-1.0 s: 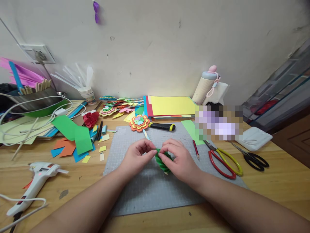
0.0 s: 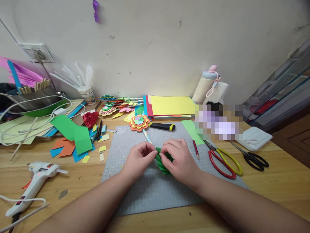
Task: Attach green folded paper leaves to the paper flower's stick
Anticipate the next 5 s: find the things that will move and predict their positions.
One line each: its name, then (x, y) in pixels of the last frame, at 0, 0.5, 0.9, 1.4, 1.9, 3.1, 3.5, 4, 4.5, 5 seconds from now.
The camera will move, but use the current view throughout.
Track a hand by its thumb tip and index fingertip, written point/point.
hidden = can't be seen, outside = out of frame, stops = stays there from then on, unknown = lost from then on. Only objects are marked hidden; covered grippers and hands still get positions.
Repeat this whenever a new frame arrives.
green pleated paper leaves: (163, 162) (162, 166) (162, 165) (162, 149) (159, 149) (158, 152) (158, 151) (158, 155) (167, 153) (168, 146)
left hand: (159, 151)/(155, 152) (158, 161)/(157, 160) (153, 157)/(156, 160) (147, 144)/(149, 147) (145, 143)/(148, 146) (147, 148)/(150, 150) (148, 148)/(151, 150) (150, 148)/(152, 151) (149, 145)/(152, 141) (167, 164)/(160, 170)
right hand: (163, 153)/(164, 158) (161, 160)/(163, 163) (160, 160)/(161, 161) (172, 135)/(168, 136) (163, 147)/(161, 140) (161, 151)/(161, 153) (161, 150)/(161, 151) (162, 153)/(162, 155) (166, 144)/(166, 150) (169, 140)/(170, 138)

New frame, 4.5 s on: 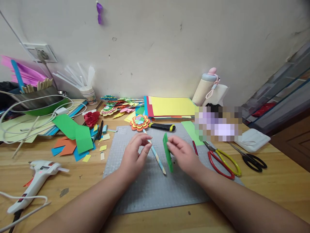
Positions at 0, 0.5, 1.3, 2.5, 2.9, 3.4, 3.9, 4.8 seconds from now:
green pleated paper leaves: (168, 153) (168, 145) (168, 144) (167, 146) (169, 143) (158, 142) (151, 137) (152, 151)
left hand: (150, 145)/(153, 140) (168, 163)/(160, 169) (162, 157)/(158, 163) (163, 162)/(159, 170) (164, 159)/(158, 165) (154, 145)/(150, 142) (148, 140)/(141, 134) (142, 179)/(153, 163)
right hand: (167, 144)/(166, 150) (170, 140)/(171, 138) (171, 140)/(173, 137) (171, 141)/(171, 138) (172, 137)/(173, 136) (170, 139)/(170, 142) (167, 157)/(165, 156) (159, 165)/(151, 163)

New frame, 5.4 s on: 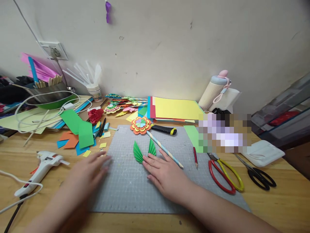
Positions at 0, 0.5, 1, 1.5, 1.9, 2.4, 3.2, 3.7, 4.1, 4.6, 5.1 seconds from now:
green pleated paper leaves: (144, 153) (140, 161) (140, 161) (140, 161) (140, 161) (140, 161) (132, 150) stops
white hot glue gun: (45, 166) (45, 166) (45, 162) (168, 156) (172, 147) (179, 137) (158, 154) stops
right hand: (148, 177)/(141, 164) (160, 158)/(152, 150) (161, 159)/(152, 154) (157, 163)/(150, 155) (165, 149)/(162, 146) (169, 142)/(166, 144) (153, 158)/(156, 170) (151, 158)/(158, 169) (151, 160)/(160, 172) stops

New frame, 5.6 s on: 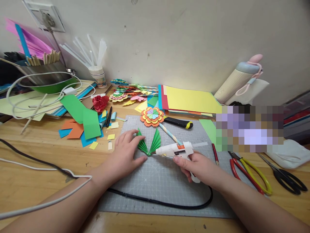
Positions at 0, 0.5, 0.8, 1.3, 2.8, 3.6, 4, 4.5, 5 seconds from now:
white hot glue gun: (179, 151) (180, 152) (181, 153) (181, 156) (57, 150) (63, 149) stops
small yellow paper square: (93, 145) (93, 145) (93, 145) (93, 145) (93, 145) (117, 155) (134, 163) (168, 161) (173, 154)
left hand: (145, 156)/(146, 139) (146, 155)/(150, 142) (146, 154)/(151, 144) (141, 150)/(149, 149) (63, 153)/(56, 153) (91, 148)/(94, 146) (133, 162)/(129, 163) (176, 164)/(169, 158) (138, 137)/(144, 131)
right hand: (172, 156)/(187, 174) (173, 157)/(176, 166) (174, 159)/(173, 160) (175, 164)/(174, 167) (173, 173)/(168, 164) (173, 171)/(168, 165) (169, 175)/(166, 172) (171, 159)/(173, 166) (177, 152)/(175, 156)

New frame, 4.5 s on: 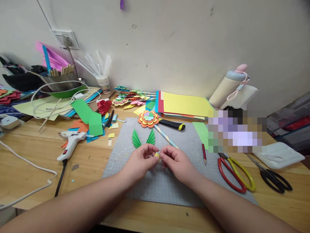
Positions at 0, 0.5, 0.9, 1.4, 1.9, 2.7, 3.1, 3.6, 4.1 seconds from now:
green pleated paper leaves: (144, 140) (144, 140) (147, 145) (155, 149) (156, 148) (153, 150) stops
small yellow paper square: (157, 155) (162, 149) (160, 153) (157, 160) stops
left hand: (162, 157)/(158, 152) (134, 135)/(139, 130) (141, 145)/(145, 148) (150, 153)/(154, 155) (154, 154)/(150, 160) (145, 152)/(148, 152) stops
right hand: (159, 153)/(161, 159) (165, 148)/(164, 152) (164, 150)/(163, 154) (161, 156)/(161, 161) (161, 154)/(162, 158) (160, 156)/(160, 158) (165, 155)/(163, 157) (165, 172)/(162, 174) (165, 175)/(159, 173)

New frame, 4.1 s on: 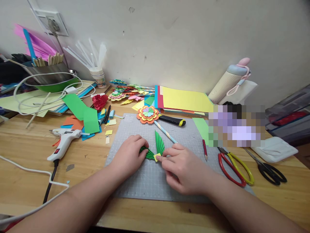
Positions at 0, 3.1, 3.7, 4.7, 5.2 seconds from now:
small yellow paper square: (157, 157) hidden (157, 158) (159, 152) (160, 150)
left hand: (146, 150)/(148, 149) (151, 160)/(155, 155) (151, 160)/(154, 155) (150, 158)/(151, 153) (138, 133)/(145, 133)

